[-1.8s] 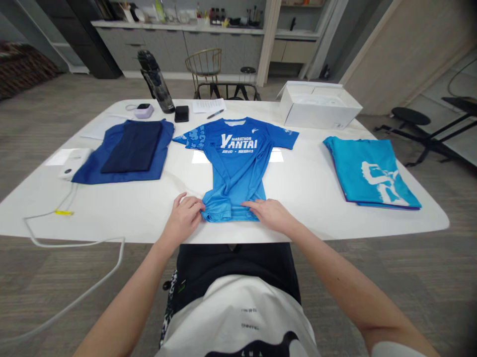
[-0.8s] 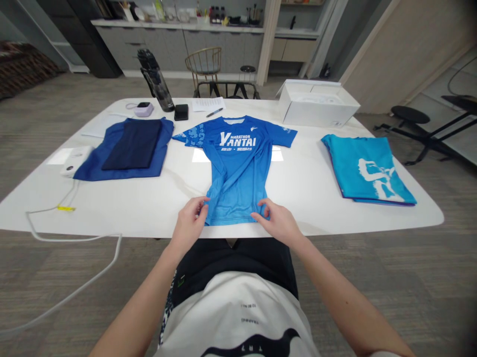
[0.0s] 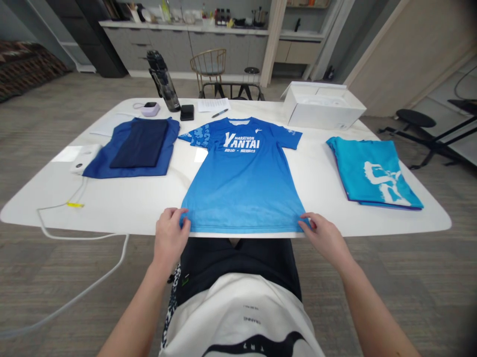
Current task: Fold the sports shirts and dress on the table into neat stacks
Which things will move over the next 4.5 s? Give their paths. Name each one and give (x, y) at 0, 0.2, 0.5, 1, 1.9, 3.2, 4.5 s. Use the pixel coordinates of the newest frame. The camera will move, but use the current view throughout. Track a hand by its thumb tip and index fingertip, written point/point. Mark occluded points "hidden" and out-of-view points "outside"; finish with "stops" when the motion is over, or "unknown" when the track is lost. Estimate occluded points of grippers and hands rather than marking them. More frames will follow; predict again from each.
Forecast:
left hand: (185, 218)/(189, 211) (209, 215)/(215, 208) (226, 227)/(227, 209) (232, 201)/(233, 185) (214, 139)/(210, 134) (208, 118)/(206, 115) (243, 184)/(242, 169)
right hand: (301, 221)/(301, 219) (290, 215)/(288, 212) (297, 218)/(299, 217) (268, 200)/(266, 187) (276, 140)/(282, 136) (278, 120)/(281, 121) (250, 183)/(251, 169)

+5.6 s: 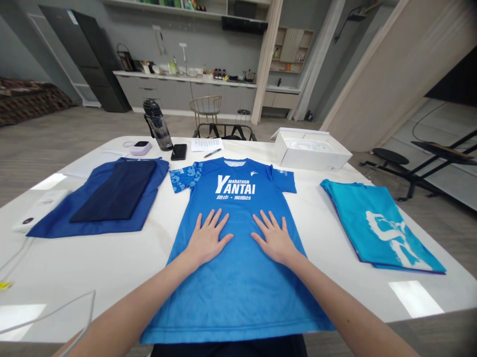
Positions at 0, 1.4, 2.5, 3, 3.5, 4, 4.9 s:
blue marathon T-shirt: (236, 230) (243, 222) (232, 219) (231, 218) (228, 218) (227, 217) (228, 224)
left hand: (232, 235)/(231, 215) (256, 164)/(257, 161) (242, 166)/(245, 175) (232, 161)/(234, 161) (217, 159)/(220, 160) (222, 164)/(223, 160) (231, 176)/(229, 169)

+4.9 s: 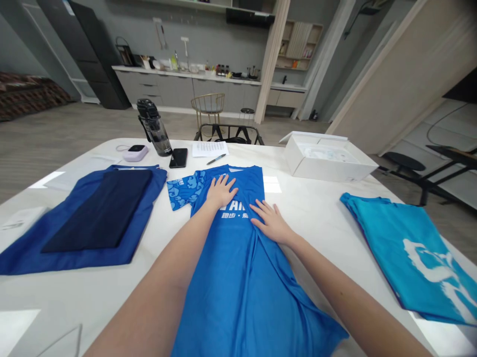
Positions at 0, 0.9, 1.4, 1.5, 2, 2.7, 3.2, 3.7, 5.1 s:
blue marathon T-shirt: (235, 248) (231, 266) (234, 281) (233, 284) (237, 292) (237, 282) (238, 279) (233, 259) (232, 242)
left hand: (237, 188)/(235, 179) (266, 264)/(277, 260) (311, 338)/(320, 328) outside/(312, 353) outside outside (246, 267)/(249, 259) (230, 188)/(226, 182) (250, 198)/(249, 187)
right hand: (252, 220)/(249, 206) (321, 327)/(317, 312) outside outside outside outside (294, 319)/(289, 309) (268, 194)/(266, 192) (248, 174)/(248, 169)

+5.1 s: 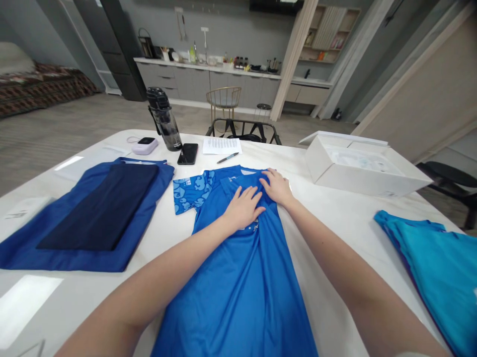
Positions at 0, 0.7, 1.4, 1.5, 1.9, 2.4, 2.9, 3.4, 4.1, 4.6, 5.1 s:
blue marathon T-shirt: (238, 256) (241, 263) (237, 257) (235, 255) (236, 253) (253, 258) (250, 254) (254, 257) (253, 296) (255, 294) (259, 309)
left hand: (264, 208)/(263, 194) (264, 215)/(258, 199) (179, 183)/(182, 181) (181, 184)/(180, 182) (189, 182)/(186, 187) (280, 180)/(280, 183) (242, 179)/(240, 181) (248, 177)/(249, 167) (253, 261)/(251, 236) (246, 291)/(247, 262) outside/(199, 346)
right hand: (262, 178)/(262, 172) (261, 186)/(264, 178) (236, 177)/(237, 171) (223, 174)/(222, 167) (218, 171)/(217, 172) (277, 168)/(272, 182) (275, 190)/(274, 189) (278, 180)/(279, 176) (263, 256)/(261, 235) (263, 280)/(264, 254) (241, 306)/(226, 288)

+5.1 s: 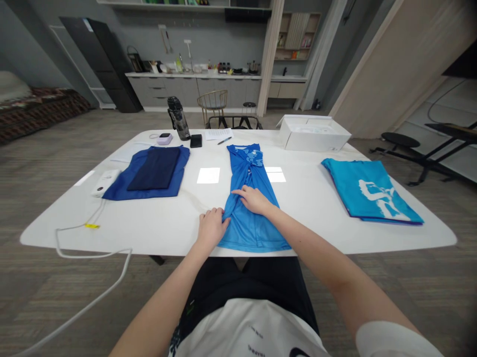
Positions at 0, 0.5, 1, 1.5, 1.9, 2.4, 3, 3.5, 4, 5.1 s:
blue marathon T-shirt: (250, 196) (251, 197) (253, 195) (256, 195) (256, 195) (256, 196) (255, 195) (254, 182) (250, 176) (247, 167)
left hand: (228, 219)/(224, 214) (221, 228)/(221, 229) (263, 244)/(273, 241) (248, 234)/(255, 230) (245, 238)/(252, 232) (235, 233)/(249, 236) (236, 239)/(247, 243) (242, 211)/(243, 213) (237, 169)/(239, 170) (235, 144)/(230, 137)
right hand: (242, 198)/(233, 194) (240, 208)/(239, 207) (262, 211)/(256, 212) (261, 226)/(258, 223) (262, 232)/(261, 225) (266, 236)/(266, 232) (288, 238)/(283, 237) (284, 213)/(279, 213) (267, 174)/(267, 178) (258, 144)/(261, 142)

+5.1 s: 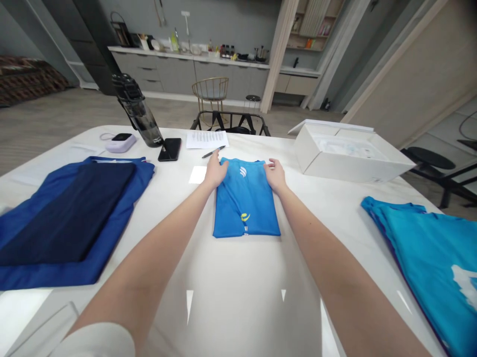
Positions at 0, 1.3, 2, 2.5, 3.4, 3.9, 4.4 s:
blue marathon T-shirt: (244, 198) (245, 202) (246, 204) (247, 228) (247, 242) (246, 235) (245, 231)
left hand: (228, 162)/(221, 150) (225, 227)/(222, 223) (221, 228)/(217, 236) (207, 266)/(203, 275) (230, 224)/(213, 231) (225, 196)/(217, 201) (218, 189)/(216, 194)
right hand: (264, 164)/(268, 160) (270, 229)/(270, 226) (271, 229)/(276, 238) (281, 262)/(288, 269) (281, 268)/(291, 278) (274, 198)/(276, 202) (270, 191)/(271, 194)

